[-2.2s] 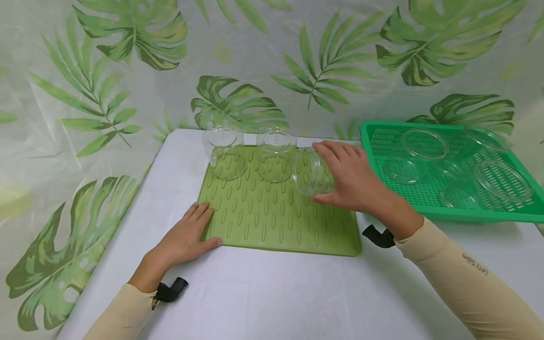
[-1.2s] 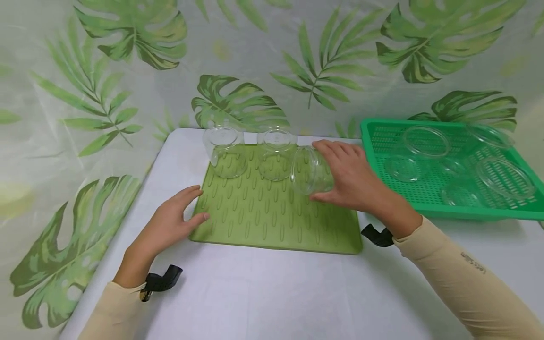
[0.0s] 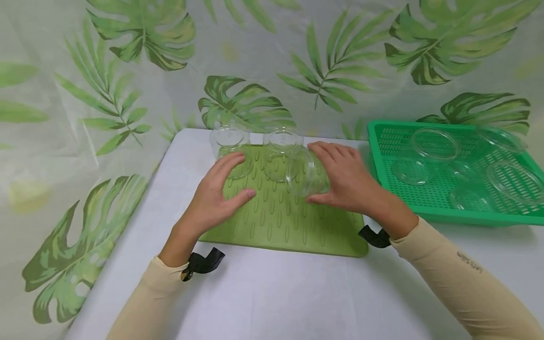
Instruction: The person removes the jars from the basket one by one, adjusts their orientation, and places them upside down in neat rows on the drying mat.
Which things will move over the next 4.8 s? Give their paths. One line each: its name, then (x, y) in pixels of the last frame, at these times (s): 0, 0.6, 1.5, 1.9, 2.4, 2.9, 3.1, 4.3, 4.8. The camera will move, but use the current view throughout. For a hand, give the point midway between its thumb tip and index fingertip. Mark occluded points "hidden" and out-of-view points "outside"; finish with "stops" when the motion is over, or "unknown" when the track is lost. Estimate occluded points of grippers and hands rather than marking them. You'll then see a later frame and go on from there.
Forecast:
clear plastic jar: (314, 173) (313, 174) (300, 185) (301, 187) (300, 188) (294, 191) (295, 191) (296, 189) (297, 187)
right hand: (310, 174) (309, 175) (298, 186) (298, 188) (297, 190) (290, 192) (291, 191) (301, 190) (314, 184)

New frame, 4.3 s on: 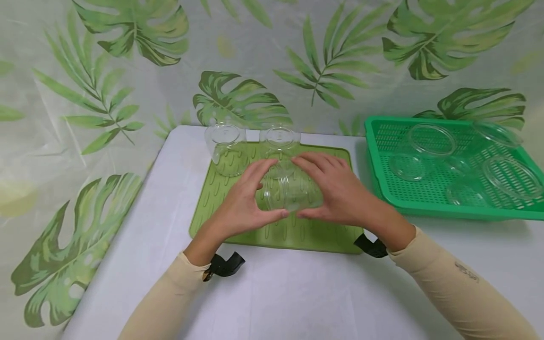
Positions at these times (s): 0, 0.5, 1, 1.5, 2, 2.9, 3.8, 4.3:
clear plastic jar: (293, 187) (295, 185) (294, 185) (295, 187) (291, 178) (322, 169) (350, 160) (342, 152)
left hand: (288, 186) (278, 186) (274, 188) (270, 188) (265, 181) (240, 202) (222, 213) (224, 219)
right hand: (299, 188) (312, 182) (313, 183) (316, 183) (317, 169) (344, 164) (368, 156) (356, 146)

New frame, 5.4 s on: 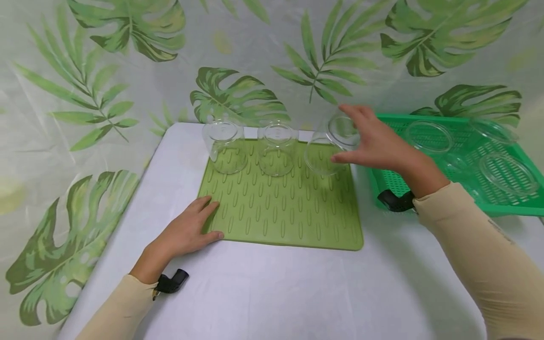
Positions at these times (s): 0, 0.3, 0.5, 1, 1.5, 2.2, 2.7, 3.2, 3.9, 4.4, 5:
clear plastic jar: (334, 144) (331, 144) (331, 145) (328, 149) stops
right hand: (337, 133) (333, 133) (332, 134) (330, 136) (328, 140) stops

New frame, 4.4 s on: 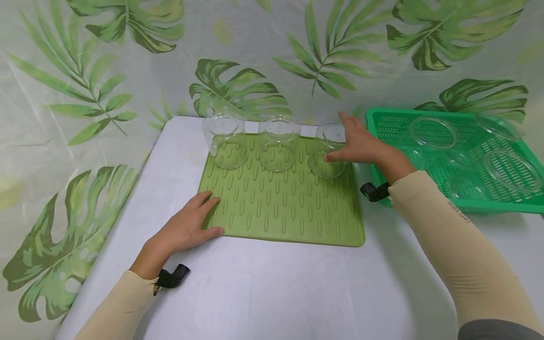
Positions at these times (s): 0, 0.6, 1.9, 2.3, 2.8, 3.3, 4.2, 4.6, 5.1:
right hand: (334, 135) (334, 134) (383, 108) (404, 111) (425, 110) (437, 119) (436, 133) (436, 133) (440, 127)

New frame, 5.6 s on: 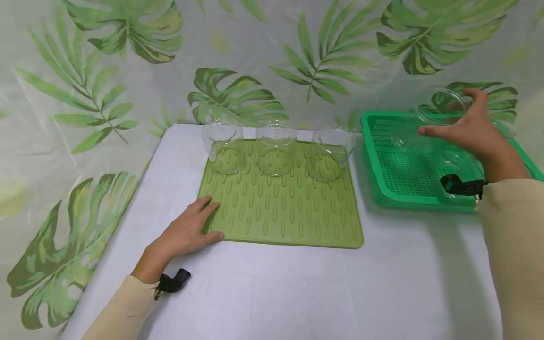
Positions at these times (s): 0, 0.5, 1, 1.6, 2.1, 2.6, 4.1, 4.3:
clear plastic jar: (428, 121) (431, 106) (423, 105) (409, 104) (392, 104) (390, 110) (381, 101) (376, 104)
right hand: (445, 108) (447, 97) (429, 96) (409, 100) (393, 103) (392, 111) (386, 106) (381, 109)

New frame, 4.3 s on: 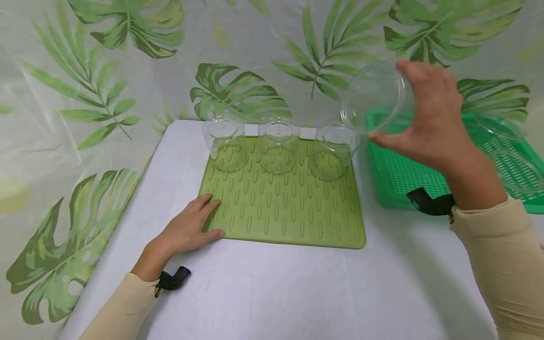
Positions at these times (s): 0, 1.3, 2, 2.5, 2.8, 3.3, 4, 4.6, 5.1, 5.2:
clear plastic jar: (382, 103) (333, 144) (327, 157) (327, 156) (327, 154) (322, 151) (308, 156) (297, 158) (294, 163) (294, 162)
right hand: (387, 107) (335, 144) (327, 158) (329, 156) (330, 155) (323, 152) (314, 157) (300, 161) (297, 166) (297, 166)

